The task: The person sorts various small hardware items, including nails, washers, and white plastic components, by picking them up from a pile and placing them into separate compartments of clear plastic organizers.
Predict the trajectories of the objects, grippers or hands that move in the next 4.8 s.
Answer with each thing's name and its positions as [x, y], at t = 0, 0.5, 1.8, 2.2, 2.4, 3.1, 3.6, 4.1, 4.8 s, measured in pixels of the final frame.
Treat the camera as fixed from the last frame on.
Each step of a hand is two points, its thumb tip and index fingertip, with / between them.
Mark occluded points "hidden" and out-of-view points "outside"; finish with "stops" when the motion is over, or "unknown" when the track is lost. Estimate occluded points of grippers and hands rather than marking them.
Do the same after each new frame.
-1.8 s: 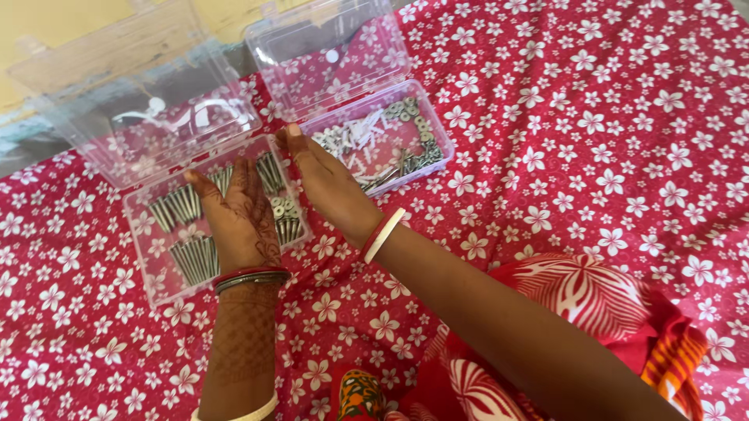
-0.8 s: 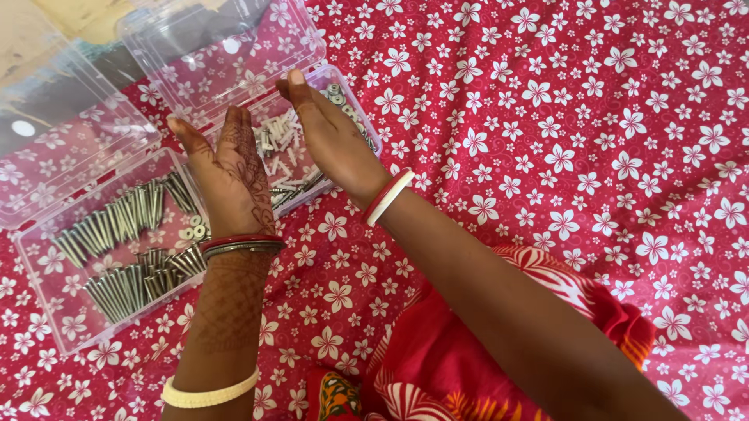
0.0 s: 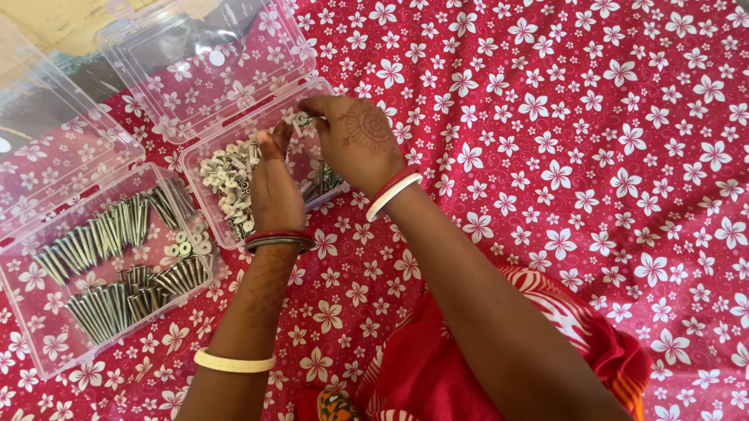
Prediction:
small metal washer: hidden hidden hidden hidden hidden [274, 148] [227, 195] [151, 263] [159, 261]
left hand: [261, 134]/[287, 123] [307, 135]/[309, 124] [314, 134]/[307, 121] [303, 133]/[306, 117] [302, 134]/[304, 124] [266, 150]/[266, 143] [218, 198]/[220, 191] [150, 269]/[145, 261] [159, 258]/[155, 254]
right hand: [317, 118]/[299, 99] [319, 133]/[330, 127] [317, 131]/[320, 123] [321, 126]/[322, 122] [319, 127]/[310, 118] [278, 142]/[277, 137] [232, 189]/[229, 185] [156, 262]/[156, 247] [154, 264]/[156, 254]

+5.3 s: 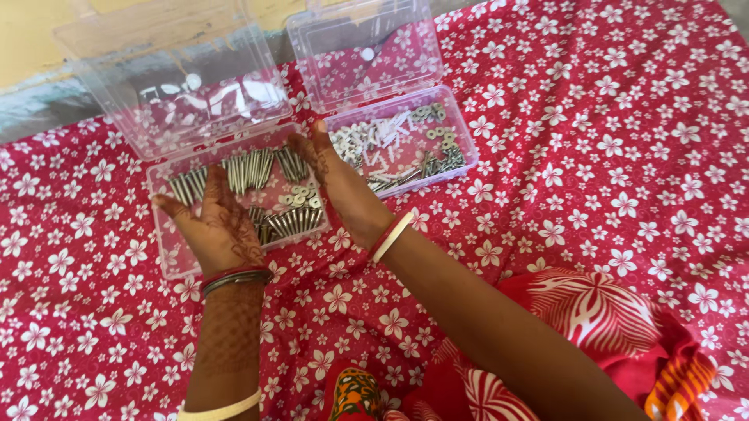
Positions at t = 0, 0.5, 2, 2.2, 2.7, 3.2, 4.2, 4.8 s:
left hand: [154, 209]/[189, 177] [202, 170]/[275, 133] [346, 94]/[340, 89] [358, 94]/[360, 85] [376, 94]/[403, 90] [388, 96]/[416, 99] [397, 108]/[420, 114] [404, 126]/[407, 122]
right hand: [323, 130]/[294, 136] [384, 115]/[340, 118] [484, 64]/[434, 73] [480, 69]/[436, 75] [476, 66]/[440, 75] [433, 123]/[436, 121] [420, 132]/[424, 127] [419, 119]/[421, 109]

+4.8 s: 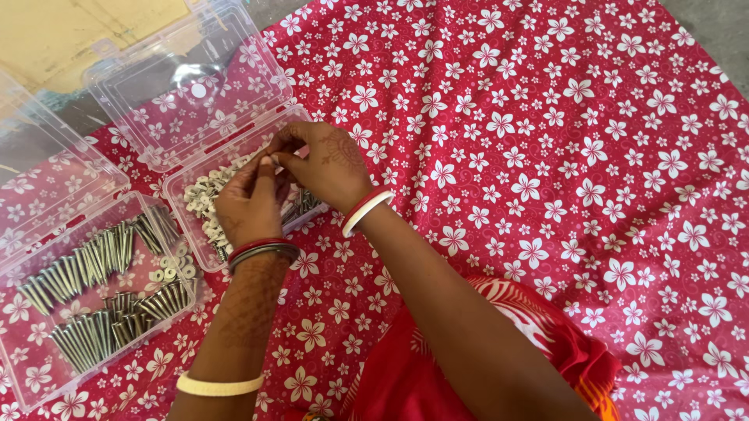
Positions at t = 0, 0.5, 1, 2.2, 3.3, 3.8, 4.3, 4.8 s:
small metal washer: [272, 160] [239, 180] [185, 226] [140, 279] hidden hidden hidden hidden
left hand: [267, 165]/[272, 158] [232, 188]/[235, 182] [173, 233]/[179, 225] [135, 280]/[132, 277] outside/[50, 227] [67, 203]/[150, 172] [148, 149]/[199, 140] [210, 137]/[215, 118]
right hand: [274, 157]/[277, 144] [247, 176]/[245, 171] [191, 223]/[190, 215] [135, 270]/[142, 265] [92, 201]/[133, 189] [186, 162]/[196, 166] [271, 111]/[266, 109] [305, 93]/[284, 103]

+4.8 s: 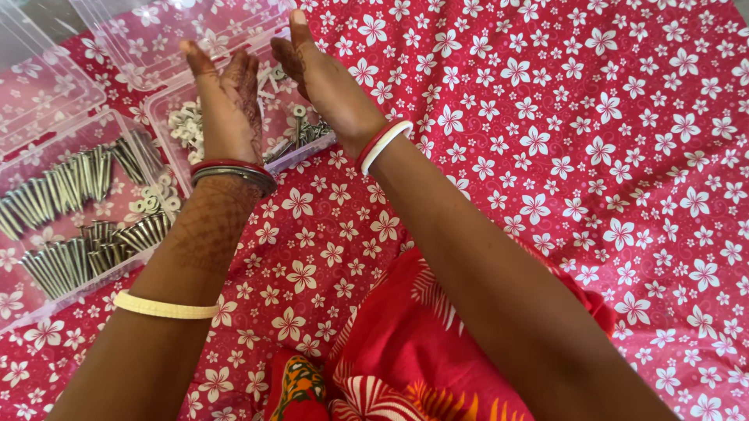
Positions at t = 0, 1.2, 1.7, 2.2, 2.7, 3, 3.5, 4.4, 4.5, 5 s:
small metal washer: hidden hidden [258, 82] [223, 85] [187, 116] [141, 138] [105, 185] hidden hidden hidden
left hand: [187, 62]/[196, 48] [274, 97]/[275, 74] [253, 84]/[252, 78] [214, 90]/[213, 86] [177, 121]/[177, 116] [130, 141]/[134, 136] [96, 188]/[97, 181] outside/[28, 178] outside/[28, 178] outside/[85, 124]
right hand: [301, 18]/[276, 35] [286, 89]/[292, 75] [264, 82]/[266, 71] [232, 80]/[232, 70] [196, 115]/[194, 108] [148, 133]/[146, 128] [113, 182]/[107, 173] [79, 155]/[132, 175] [65, 147]/[110, 167] [148, 107]/[154, 123]

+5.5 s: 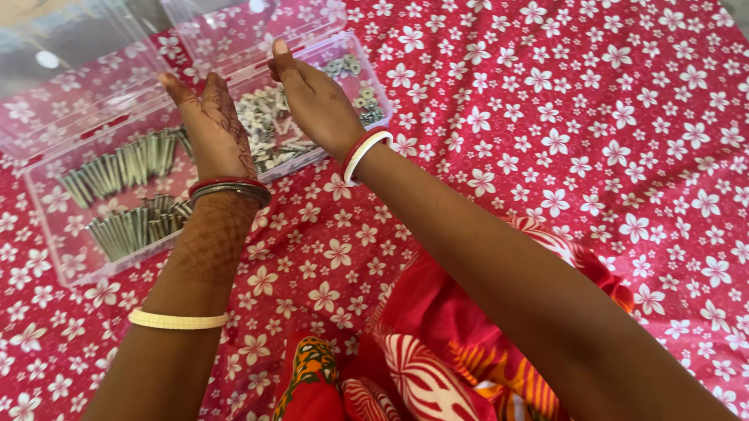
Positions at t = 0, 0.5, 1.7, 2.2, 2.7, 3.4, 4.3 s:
small metal washer: hidden hidden hidden hidden hidden [287, 76] [158, 177]
left hand: [164, 87]/[209, 74] [232, 63]/[232, 48] [289, 58]/[307, 61] [293, 48]/[300, 52] [298, 64]/[303, 67] [281, 78]/[282, 71] [157, 179]/[157, 175]
right hand: [282, 56]/[277, 65] [329, 50]/[320, 51] [335, 58]/[328, 44] [309, 68]/[315, 66] [304, 69]/[316, 65] [292, 73]/[294, 66] [161, 174]/[164, 163]

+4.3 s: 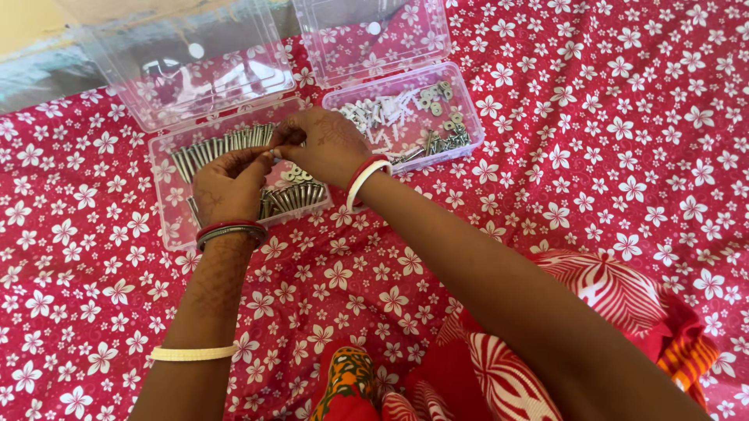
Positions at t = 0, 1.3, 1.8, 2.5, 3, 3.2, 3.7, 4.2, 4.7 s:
left hand: [269, 156]/[267, 153] [186, 109]/[240, 102] [270, 70]/[320, 71] [349, 59]/[381, 70] [358, 59]/[389, 64] [362, 65]/[387, 72] [398, 73]/[408, 75] [412, 76]/[415, 75] [409, 98]/[417, 71]
right hand: [276, 152]/[278, 143] [284, 86]/[292, 82] [378, 59]/[368, 61] [448, 57]/[426, 60] [419, 63]/[410, 68] [419, 78]/[419, 60] [423, 91]/[423, 82] stops

